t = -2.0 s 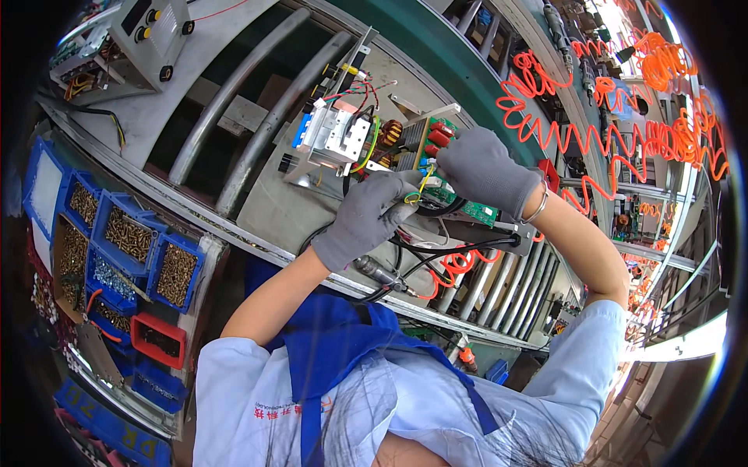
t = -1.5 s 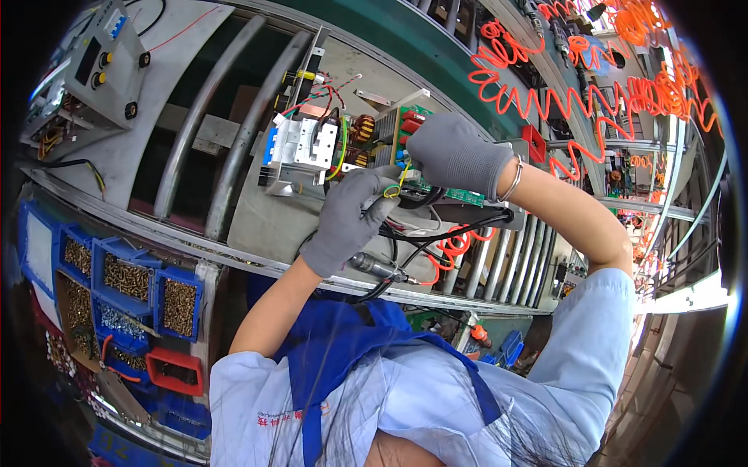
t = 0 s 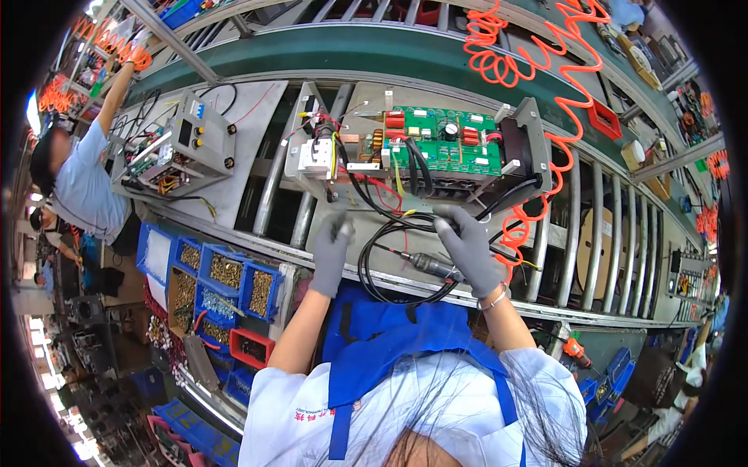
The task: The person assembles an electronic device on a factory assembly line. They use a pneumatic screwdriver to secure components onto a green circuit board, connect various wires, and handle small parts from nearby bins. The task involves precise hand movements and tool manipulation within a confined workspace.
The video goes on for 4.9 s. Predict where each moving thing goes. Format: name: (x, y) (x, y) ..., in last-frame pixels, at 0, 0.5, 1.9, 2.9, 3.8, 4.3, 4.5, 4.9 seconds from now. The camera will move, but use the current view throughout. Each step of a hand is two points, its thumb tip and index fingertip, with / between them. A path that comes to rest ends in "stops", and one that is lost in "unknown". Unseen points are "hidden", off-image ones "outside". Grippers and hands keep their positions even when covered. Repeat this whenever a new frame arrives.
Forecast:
pneumatic screwdriver: (435, 266) (436, 264) (442, 268) (442, 268) (442, 268) (429, 263) (439, 256) (478, 263)
rectangular metal plate: hidden hidden (192, 352) (384, 168) (364, 142) (361, 148) stops
left hand: (351, 228)/(348, 210) (335, 211)/(338, 206) (216, 368)/(192, 361) (331, 128)/(337, 113) (323, 178)/(335, 171) (345, 215)/(339, 183) (325, 272)/(315, 253) (220, 334)/(217, 332)
right hand: (438, 223)/(436, 212) (445, 264)/(440, 254) (262, 323)/(264, 312) (397, 227)/(380, 231) (353, 182)/(342, 185) (419, 270)/(420, 262) (447, 250)/(438, 253) (467, 269)/(488, 252)

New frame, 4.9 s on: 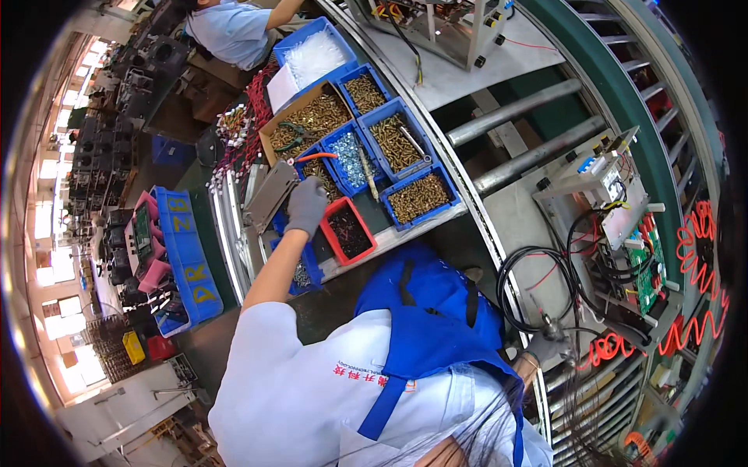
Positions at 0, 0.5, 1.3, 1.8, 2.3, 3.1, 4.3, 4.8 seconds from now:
pneumatic screwdriver: (553, 333) (590, 442) (608, 374) (619, 410) (640, 401) (660, 367) (700, 267) (696, 231)
left hand: (323, 188)/(320, 182) (336, 224)/(334, 222) (358, 237)/(358, 224) (349, 233)/(350, 231) (318, 208)/(322, 205) (607, 242)/(608, 253) (602, 230)/(594, 239) (602, 231)/(597, 240)
right hand: (545, 330)/(569, 336) (599, 373)/(630, 370) (596, 435)/(616, 429) (618, 446)/(637, 431) (650, 423)/(661, 410) (675, 383)/(690, 364) (709, 239)/(715, 233) (698, 202)/(702, 199)

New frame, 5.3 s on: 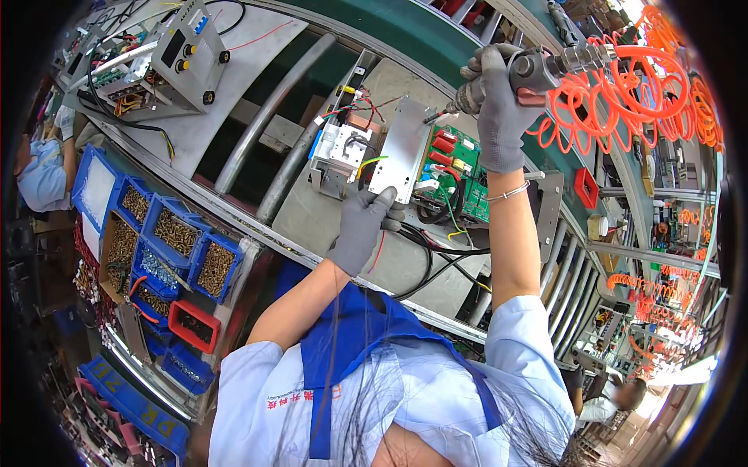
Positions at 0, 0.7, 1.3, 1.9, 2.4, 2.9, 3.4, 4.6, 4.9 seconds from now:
pneumatic screwdriver: (510, 82) (547, 240) (540, 317) (527, 268) (515, 197) (495, 164) (515, 267) (456, 140) (455, 148)
left hand: (391, 190)/(395, 196) (373, 212)/(388, 208) (374, 203)/(387, 212) (372, 202)/(392, 210) (359, 219)/(375, 216) (362, 217)/(374, 208) (359, 196)/(381, 203) (351, 215)/(368, 217) (350, 200)/(368, 203)
right hand: (487, 53)/(485, 51) (547, 224)/(558, 168) (549, 316)/(571, 274) (539, 258)/(551, 208) (492, 164)/(499, 143) (467, 136)/(474, 123) (536, 261)/(545, 204) (424, 115)/(431, 100) (425, 124)/(432, 101)

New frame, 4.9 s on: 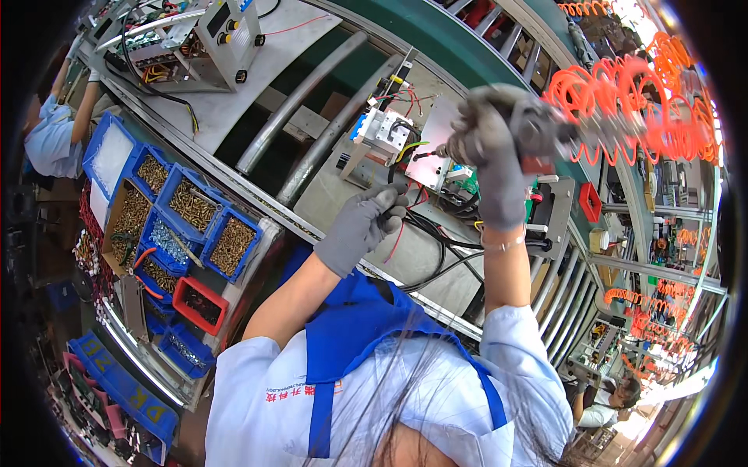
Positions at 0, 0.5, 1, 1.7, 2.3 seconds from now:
pneumatic screwdriver: (503, 134) (570, 228) (526, 85) (511, 55) (602, 318)
left hand: (386, 183)/(401, 188) (406, 171)/(424, 189) (359, 198)/(381, 212) (342, 204)/(357, 209) (393, 178)/(384, 169)
right hand: (481, 111)/(486, 94) (586, 226)/(594, 181) (500, 60)/(506, 51) (498, 32)/(496, 29) (606, 299)/(612, 296)

